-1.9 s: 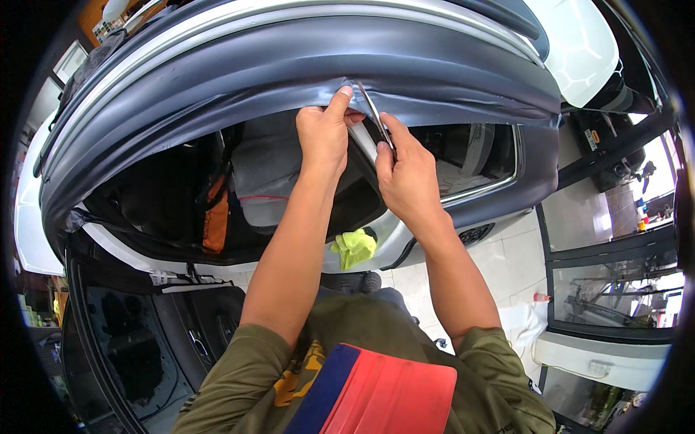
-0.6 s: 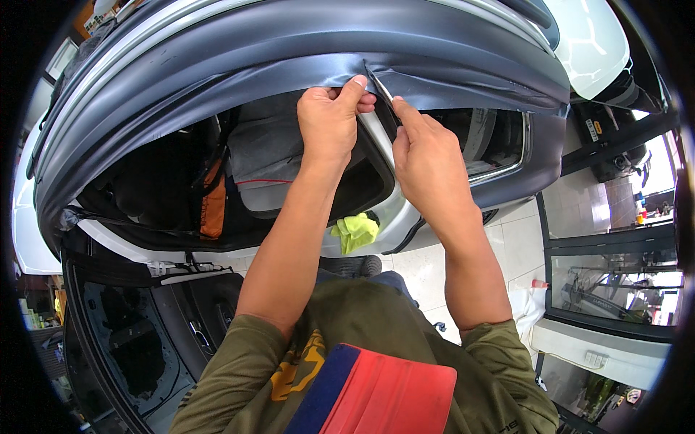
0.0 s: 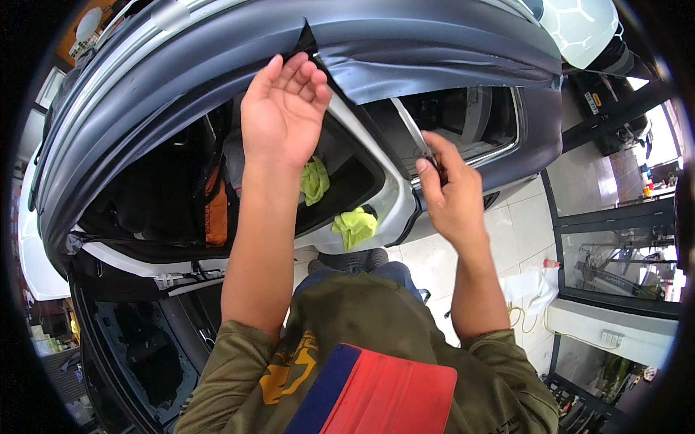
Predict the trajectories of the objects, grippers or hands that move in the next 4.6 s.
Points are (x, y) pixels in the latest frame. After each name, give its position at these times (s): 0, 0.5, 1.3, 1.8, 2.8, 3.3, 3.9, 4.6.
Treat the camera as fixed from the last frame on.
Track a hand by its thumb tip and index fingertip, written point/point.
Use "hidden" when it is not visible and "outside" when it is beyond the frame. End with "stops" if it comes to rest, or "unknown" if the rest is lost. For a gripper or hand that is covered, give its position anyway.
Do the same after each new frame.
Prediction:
slim metal utility knife: (419, 139) (457, 130) (501, 101) (497, 84) (477, 82) (475, 88) (496, 133) (466, 227)
gray-blue vinyl wrap sheet: (299, 27) (327, 34) (382, 23) (378, 27) (334, 35) (335, 33) (328, 31) (321, 29)
left hand: (284, 61)/(299, 61) (352, 89)/(370, 69) (392, 74)/(403, 65) (388, 71)/(398, 64) (388, 69)/(388, 64) (391, 74)/(398, 61) (401, 35)/(385, 32) (372, 91)/(378, 82)
right hand: (425, 165)/(426, 140) (444, 146)/(452, 135) (489, 91)/(477, 91) (477, 71)/(470, 71) (447, 72)/(452, 78) (455, 76)/(458, 78) (482, 130)/(468, 111) (456, 231)/(457, 221)

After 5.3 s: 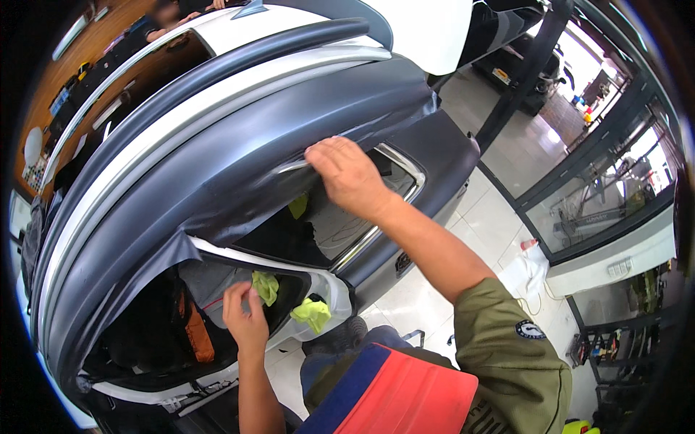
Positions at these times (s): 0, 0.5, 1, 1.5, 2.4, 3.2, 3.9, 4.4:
slim metal utility knife: (299, 165) (413, 101) (414, 102) (223, 191) (173, 201) (179, 198) (177, 195) (201, 172)
left hand: (252, 292)/(249, 287) (272, 311)/(271, 307) (263, 313)/(260, 305) (328, 282)/(302, 272) (346, 289)/(333, 286) stops
right hand: (325, 168)/(315, 155) (418, 114)/(417, 106) (423, 107)/(423, 96) (258, 190)/(230, 185) (201, 182)/(173, 188) (205, 177)/(187, 184) (202, 173)/(179, 181) (229, 154)/(209, 151)

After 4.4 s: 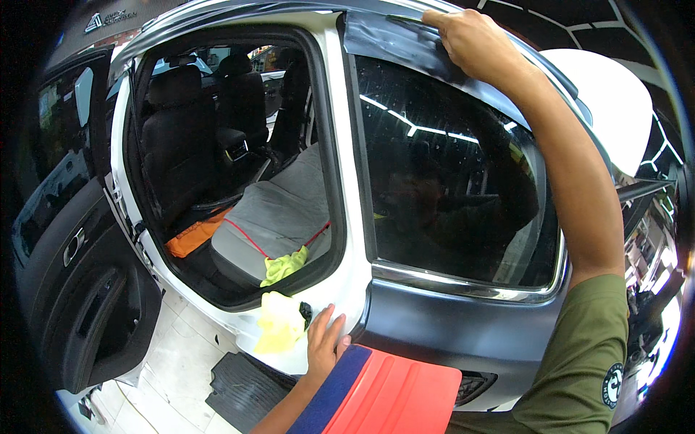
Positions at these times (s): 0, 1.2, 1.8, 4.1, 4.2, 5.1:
slim metal utility knife: (413, 20) (505, 30) (499, 28) hidden hidden (526, 68)
gray-blue vinyl wrap sheet: (353, 13) (353, 13) (345, 12) hidden hidden (418, 37)
left hand: (348, 337)/(342, 320) (334, 91)/(314, 68) (342, 48)/(332, 36) outside outside/(218, 432) (398, 19)/(408, 10)
right hand: (442, 28)/(430, 18) (523, 51)/(516, 35) (517, 51)/(513, 33) unknown

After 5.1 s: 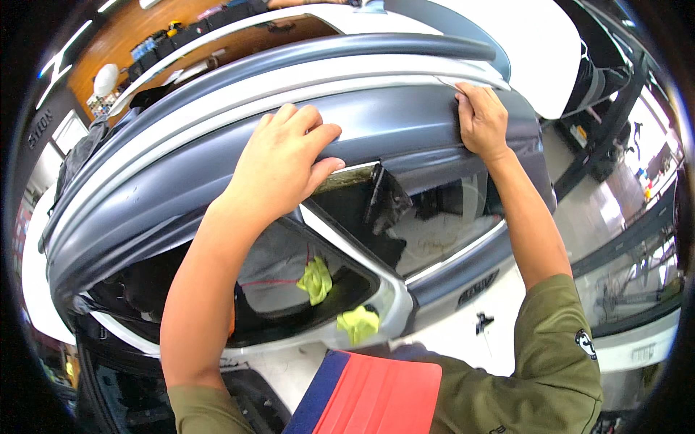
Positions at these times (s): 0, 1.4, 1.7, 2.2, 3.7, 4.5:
slim metal utility knife: (451, 87) (450, 281) (431, 236) (426, 202) (385, 204) (405, 175)
red squeegee with blue felt edge: (367, 396) (367, 396) (367, 396) (277, 170) hidden hidden
left hand: (334, 163)/(333, 136) (318, 166)/(336, 133) (357, 336)/(368, 296) (272, 183)/(280, 143) (218, 65)/(208, 58) (367, 184)/(369, 176)
right hand: (464, 97)/(460, 86) (439, 285)/(443, 275) (421, 258)/(425, 229) (418, 226)/(420, 201) (365, 222)/(367, 209) (430, 192)/(423, 175)

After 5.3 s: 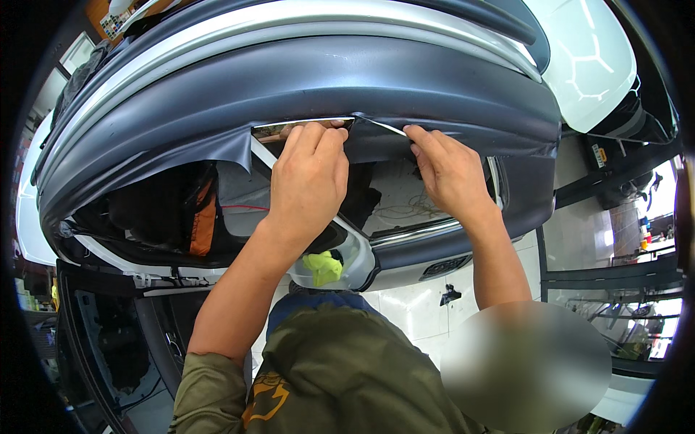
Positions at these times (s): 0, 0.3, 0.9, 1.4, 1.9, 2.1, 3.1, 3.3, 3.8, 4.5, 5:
slim metal utility knife: (391, 128) (388, 128) (397, 143) (414, 168) (420, 219) (425, 214) outside outside outside hidden hidden
dark vinyl offcut: (354, 154) (354, 155) (359, 143) (383, 205) (244, 323) (261, 381) hidden hidden hidden hidden hidden
left hand: (337, 147)/(342, 136) (337, 148)/(342, 137) (347, 172)/(356, 157) (366, 240)/(374, 231) (242, 325)/(238, 321) (258, 371)/(254, 370) (227, 136)/(245, 133) (225, 145)/(236, 137) (230, 149)/(234, 131) (243, 131)/(259, 132) (238, 135)/(252, 135)
right hand: (418, 150)/(410, 130) (415, 151)/(409, 132) (417, 165)/(413, 150) (423, 187)/(424, 171) (421, 237)/(416, 216) (418, 236)/(416, 213) (399, 35)/(399, 6) outside outside (301, 159)/(292, 156) (274, 135)/(264, 135)

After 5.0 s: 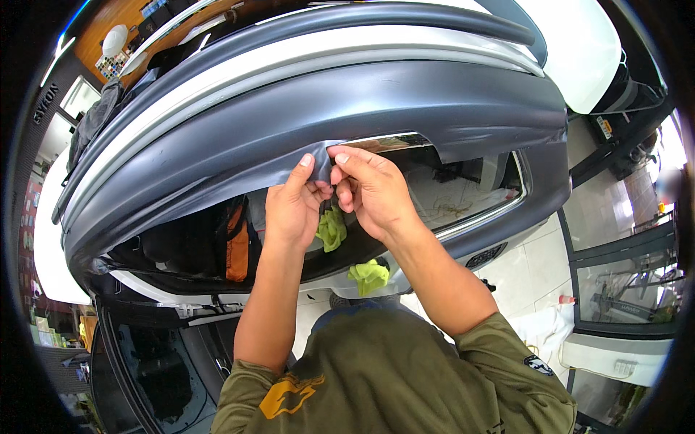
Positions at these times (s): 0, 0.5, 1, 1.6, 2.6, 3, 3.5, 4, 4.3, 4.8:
gray-blue vinyl wrap sheet: (320, 122) (316, 119) (324, 118) (324, 117) (324, 116) (309, 117) (324, 112) (328, 110) (326, 116) (325, 115)
left hand: (305, 157)/(317, 156) (305, 157)/(315, 165) (304, 159)/(318, 158) (298, 166)/(318, 173) (354, 127)/(366, 137) (349, 124)/(361, 133) (355, 128)/(364, 136) (365, 127)/(370, 134) (365, 141)/(376, 149) (371, 124)/(383, 132)
right hand: (343, 154)/(330, 155) (332, 135)/(331, 151) (344, 135)/(342, 151) (354, 133)/(347, 149) (470, 151)/(464, 156) (488, 139)/(487, 149) (446, 139)/(429, 151) (454, 128)/(433, 135) (445, 137)/(427, 141) (431, 123)/(417, 130)

